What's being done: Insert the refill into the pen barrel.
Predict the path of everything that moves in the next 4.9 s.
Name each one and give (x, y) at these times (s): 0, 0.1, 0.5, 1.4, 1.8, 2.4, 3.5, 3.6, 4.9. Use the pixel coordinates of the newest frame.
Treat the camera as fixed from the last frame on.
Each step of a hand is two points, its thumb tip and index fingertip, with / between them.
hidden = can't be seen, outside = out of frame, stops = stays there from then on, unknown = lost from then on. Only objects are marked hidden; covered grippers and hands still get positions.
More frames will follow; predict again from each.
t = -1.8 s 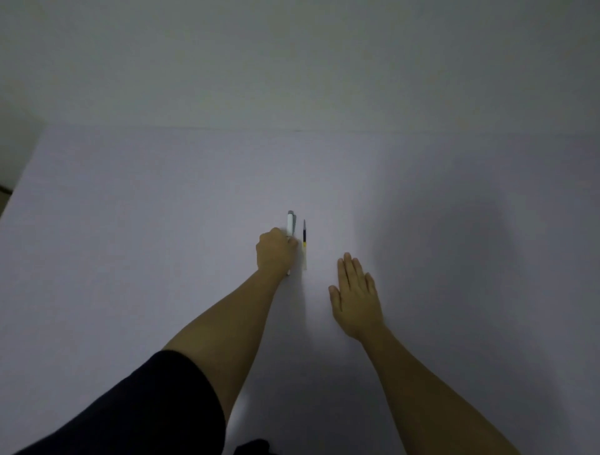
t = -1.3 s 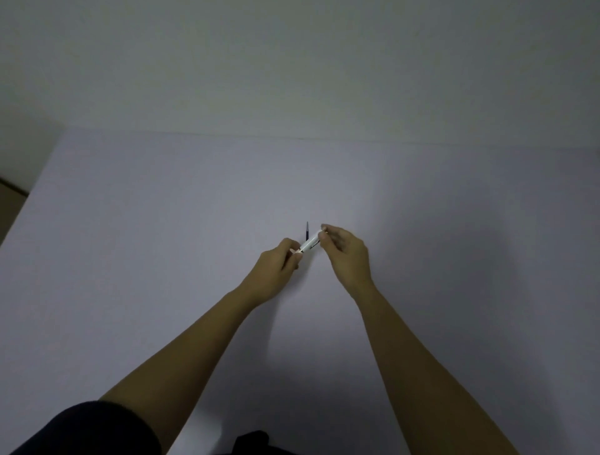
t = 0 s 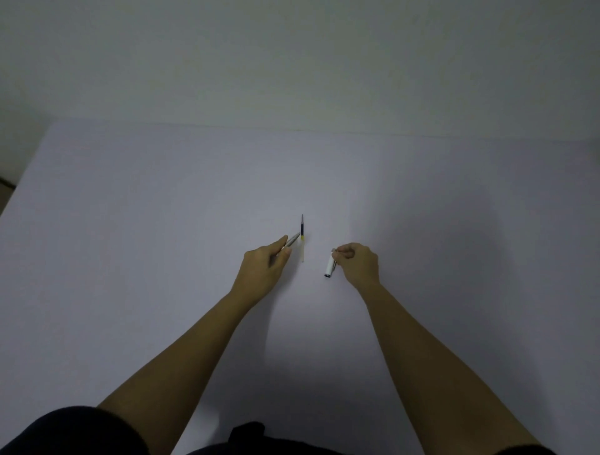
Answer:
white pen barrel: (278, 251) (278, 252) (282, 248) (294, 264) (294, 265) (292, 265) (293, 267) (294, 267) (279, 240)
gray pen tip section: (293, 239) (294, 240) (311, 241) (327, 259) (328, 261) (333, 261) (334, 263) (335, 262) (354, 247)
left hand: (286, 248)/(284, 234) (284, 250)/(283, 238) (289, 249)/(293, 241) (301, 263)/(297, 270) (302, 266)/(298, 268) (301, 268)/(296, 268) (304, 268)/(299, 268) (303, 268)/(300, 268) (285, 236)/(292, 246)
right hand: (336, 252)/(340, 251) (340, 248)/(343, 249) (321, 222)/(314, 234) (320, 259)/(318, 260) (323, 255)/(322, 262) (320, 262)/(323, 255) (327, 266)/(335, 262) (326, 259)/(334, 261) (352, 247)/(357, 239)

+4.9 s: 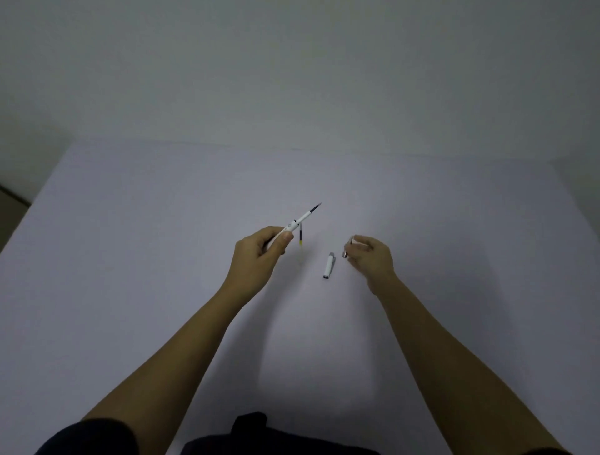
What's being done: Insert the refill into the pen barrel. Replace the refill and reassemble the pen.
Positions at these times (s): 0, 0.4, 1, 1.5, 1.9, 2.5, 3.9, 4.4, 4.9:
white pen barrel: (283, 233) (280, 228) (289, 231) (278, 231) (265, 219) (271, 212) (272, 221) (294, 235) (298, 234)
gray pen tip section: (348, 249) (337, 267) stops
white refill with black tip: (306, 215) (300, 211) (310, 214) (319, 200) (305, 236) (311, 240) stops
black and yellow refill: (301, 241) (301, 241) (301, 241) (301, 241) (301, 241) (301, 241) (330, 189) (353, 201) (332, 218)
left hand: (288, 230)/(294, 239) (284, 225)/(290, 233) (295, 227)/(301, 234) (282, 229)/(284, 238) (271, 215)/(272, 225) (276, 207)/(278, 215) (273, 223)/(276, 215) (293, 239)/(300, 232) (297, 237)/(300, 227)
right hand: (346, 248)/(350, 243) (335, 264)/(342, 264) (325, 227)/(319, 224) (329, 193)/(325, 186) (306, 224)/(310, 224) (311, 228)/(317, 228) (339, 183)/(340, 178) (362, 194)/(365, 189) (343, 210)/(339, 209)

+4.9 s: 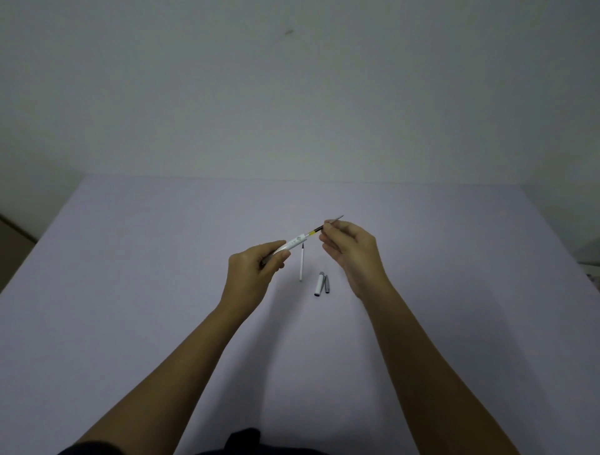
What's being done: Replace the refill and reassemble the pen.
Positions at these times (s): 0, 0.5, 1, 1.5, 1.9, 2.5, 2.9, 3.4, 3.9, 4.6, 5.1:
white pen barrel: (286, 248) (282, 237) (276, 237) (283, 252) stops
gray pen tip section: (327, 284) (327, 284) (331, 284) (338, 229) (331, 228) (315, 237) (310, 247) stops
black and yellow refill: (314, 232) (303, 224) (296, 222) (304, 241) (307, 241) hidden hidden hidden hidden hidden hidden
left hand: (285, 250)/(288, 242) (280, 240)/(284, 237) (275, 240)/(278, 235) (281, 254)/(285, 251) (281, 255)/(286, 252) (280, 251)/(285, 250) stops
right hand: (325, 226)/(321, 225) (336, 257)/(335, 257) (329, 282)/(336, 282) (344, 227)/(342, 225) (337, 226)/(335, 223) (313, 238)/(315, 231) (309, 237)/(313, 253) (311, 237)/(312, 244) (308, 240)/(306, 237) (309, 245)/(314, 252) (308, 245)/(311, 243)

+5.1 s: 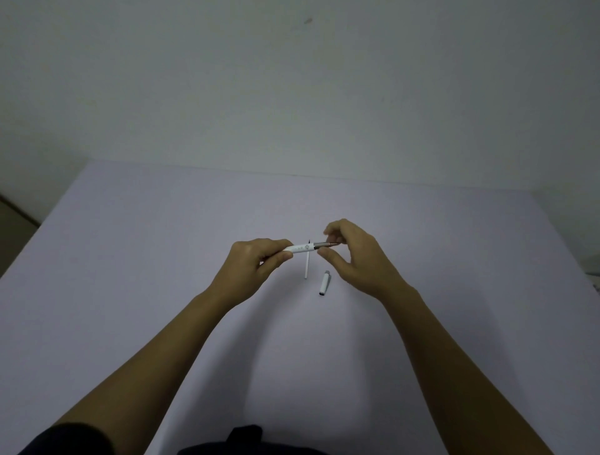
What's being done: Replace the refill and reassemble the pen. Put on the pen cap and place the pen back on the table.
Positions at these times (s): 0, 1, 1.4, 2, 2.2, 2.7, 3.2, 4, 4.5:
white pen barrel: (292, 250) (293, 251) (282, 249) (277, 247) (278, 248) (280, 248) (284, 248) (285, 262) (286, 265)
white pen cap with clip: (324, 283) (324, 283) (324, 283) (325, 268) (333, 243) (330, 233) (316, 237) (289, 242) (290, 242)
gray pen tip section: (325, 245) (322, 249) (312, 243) (305, 240) (306, 241) (307, 239) hidden hidden hidden
left hand: (288, 251)/(294, 248) (288, 253)/(295, 248) (277, 251)/(283, 247) (273, 248)/(278, 246) (273, 250)/(278, 251) (275, 250)/(279, 252) (281, 249)/(283, 254) (286, 264)/(282, 274) (289, 267)/(285, 275)
right hand: (320, 246)/(323, 243) (322, 246)/(321, 253) (340, 252)/(336, 252) (326, 259)/(328, 258) (340, 235)/(343, 237) (341, 225)/(340, 227) (324, 227)/(325, 231) (317, 278)/(326, 259) (317, 279)/(326, 260)

